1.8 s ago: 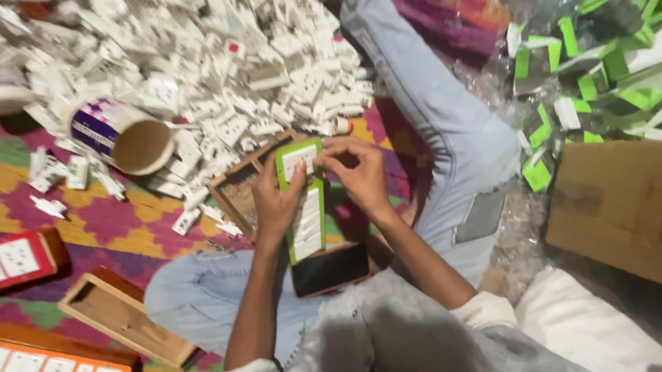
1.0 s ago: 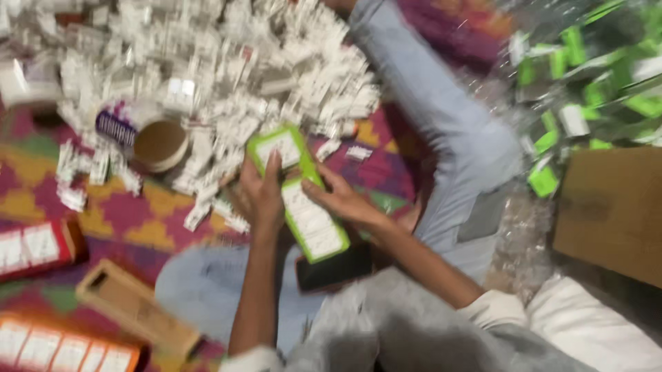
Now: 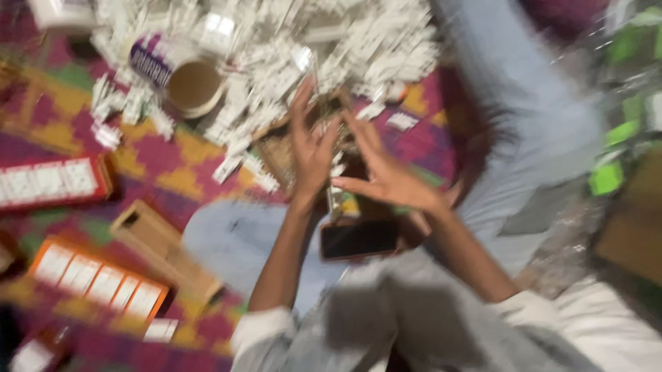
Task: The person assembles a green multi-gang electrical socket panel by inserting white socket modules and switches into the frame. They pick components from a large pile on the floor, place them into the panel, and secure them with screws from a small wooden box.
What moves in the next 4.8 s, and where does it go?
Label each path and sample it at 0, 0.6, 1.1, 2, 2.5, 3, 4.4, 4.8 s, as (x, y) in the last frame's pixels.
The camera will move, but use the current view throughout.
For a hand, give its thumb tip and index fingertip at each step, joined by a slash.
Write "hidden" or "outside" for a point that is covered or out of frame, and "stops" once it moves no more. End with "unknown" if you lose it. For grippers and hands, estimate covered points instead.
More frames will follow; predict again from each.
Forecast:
green socket panel: (329, 139) (328, 162) (255, 57) (258, 72) (257, 74) (257, 76) (263, 79) (263, 78)
left hand: (337, 121)/(311, 83) (308, 116)/(355, 109) (250, 107)/(312, 90) (249, 104)/(275, 79) (245, 104)/(282, 87) (248, 107)/(287, 92) (256, 110)/(294, 96) (257, 111)/(286, 95)
right hand: (336, 180)/(347, 106) (371, 94)/(367, 92) (343, 103)/(340, 96) (307, 123)/(320, 122) (327, 156)/(332, 142) (311, 167)/(315, 158) (350, 116)/(359, 110) (333, 117)/(336, 105)

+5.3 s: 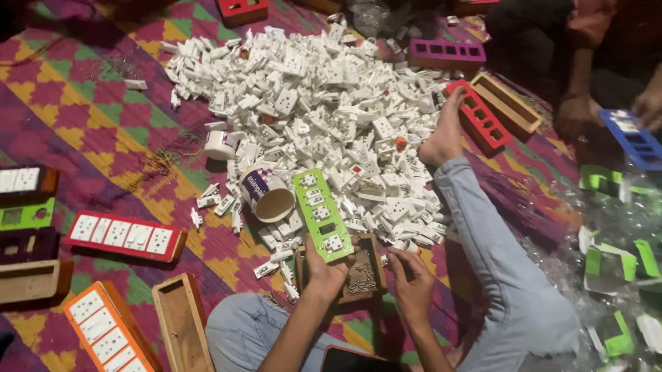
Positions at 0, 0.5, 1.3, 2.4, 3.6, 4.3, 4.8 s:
green socket panel: (322, 215) (318, 216) (316, 215) (316, 215) (317, 220) (319, 222) (342, 252)
left hand: (307, 233)/(341, 229) (308, 231)/(332, 228) (306, 230)/(330, 228) (306, 230)/(330, 226) (306, 239)/(328, 232) (312, 242)/(333, 234) (315, 252)/(345, 249)
right hand: (392, 257)/(391, 251) (613, 243)/(613, 243) (503, 263)/(500, 258) (399, 367)/(381, 355) (355, 274)/(349, 266) (359, 264)/(357, 253) (361, 255)/(360, 248)

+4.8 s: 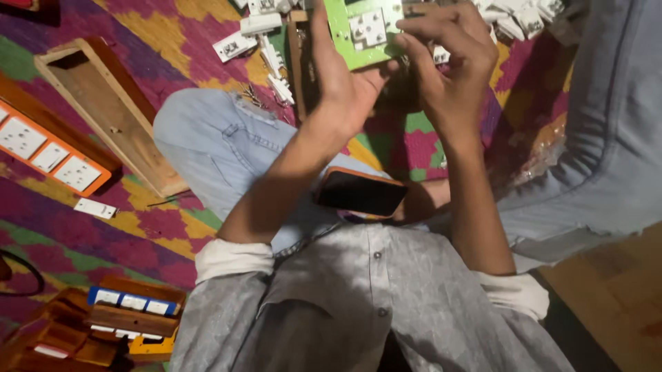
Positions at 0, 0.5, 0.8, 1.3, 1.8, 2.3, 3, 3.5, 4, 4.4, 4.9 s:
green socket panel: (362, 16) outside outside outside outside outside outside outside outside (436, 17) (447, 36)
left hand: (314, 8)/(369, 9) outside outside outside outside outside outside outside (416, 57)/(414, 6) outside outside
right hand: (402, 36)/(406, 23) (383, 41)/(386, 24) (382, 36)/(386, 16) (379, 38)/(382, 18) (376, 55)/(386, 16) (373, 54)/(377, 39) (388, 31)/(389, 13) (381, 39)/(407, 2) (463, 35)/(462, 25) (542, 62)/(524, 40) (609, 85)/(599, 56)

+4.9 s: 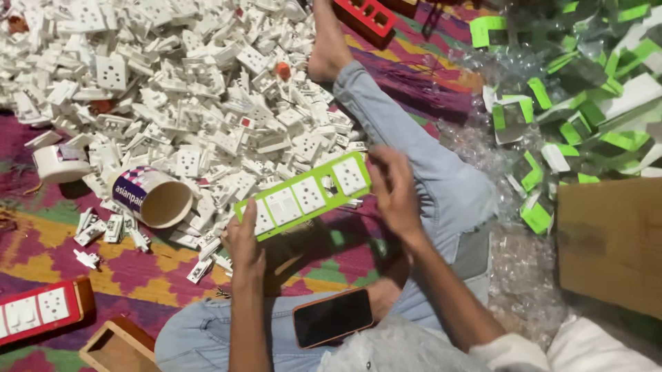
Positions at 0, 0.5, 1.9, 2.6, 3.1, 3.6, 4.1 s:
green socket panel: (304, 195) (280, 186) (256, 204) (246, 185) (195, 192) (191, 197) (195, 193)
left hand: (251, 204)/(259, 200) (228, 202)/(240, 193) (247, 222)/(242, 205) (241, 204)/(240, 189) (180, 217)/(181, 199) (174, 217)/(174, 199) (177, 221)/(179, 196)
right hand: (382, 166)/(374, 157) (481, 111)/(475, 142) (304, 179)/(296, 184) (297, 234)/(296, 231) (291, 242)/(296, 237) (291, 246)/(294, 242) (288, 254)/(292, 248)

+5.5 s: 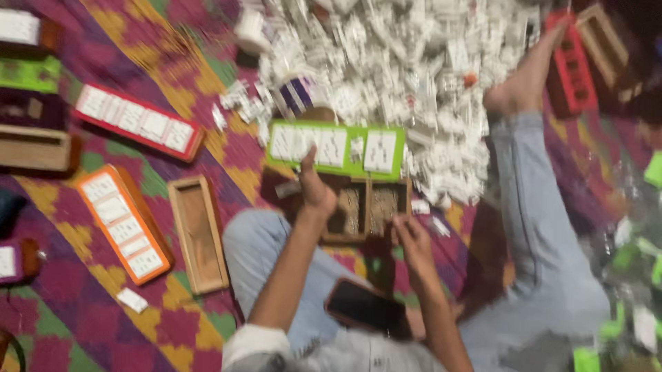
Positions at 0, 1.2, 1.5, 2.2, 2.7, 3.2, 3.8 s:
green socket panel: (335, 148) (294, 153) (295, 156) (302, 152) (272, 153) (308, 154) (330, 150)
white switch module: hidden hidden hidden hidden hidden (444, 156) (373, 151)
left hand: (311, 147)/(320, 131) (289, 149)/(288, 126) (298, 152)/(294, 133) (303, 153)/(302, 138) (276, 150)/(282, 133) (319, 169)/(323, 159) (353, 174)/(347, 158)
right hand: (397, 220)/(389, 222) (399, 92)/(399, 82) (339, 99)/(343, 79) (338, 87)/(340, 84) (331, 76)/(337, 78) (431, 167)/(439, 155) (387, 169)/(382, 171)

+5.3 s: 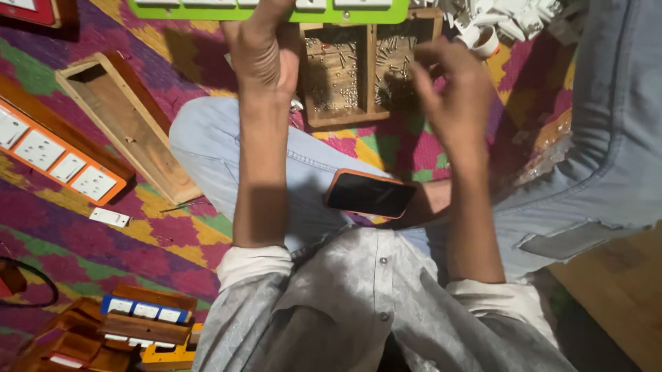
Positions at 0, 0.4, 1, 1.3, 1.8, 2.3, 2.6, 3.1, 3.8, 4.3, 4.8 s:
green socket panel: (269, 7) (277, 4) outside outside outside outside outside (431, 110) (336, 139) (347, 148) (322, 150)
white switch module: (310, 4) (327, 3) outside outside outside outside (396, 25) (450, 137) (374, 137) (379, 149) hidden
small metal screw: hidden hidden hidden hidden (446, 1) outside hidden hidden hidden hidden hidden
left hand: outside outside outside outside (363, 3)/outside (373, 16)/outside (383, 34)/outside (443, 156)/(451, 114) (403, 195)/(401, 174) (369, 176)/(387, 129) (361, 170)/(371, 127)
right hand: (415, 64)/(419, 51) (388, 83)/(389, 80) (379, 88)/(393, 77) (377, 87)/(390, 80) (450, 17)/(460, 2) outside (405, 13)/(426, 2) (460, 131)/(483, 136) (371, 122)/(390, 115) (378, 133)/(388, 125) (370, 128)/(383, 119)

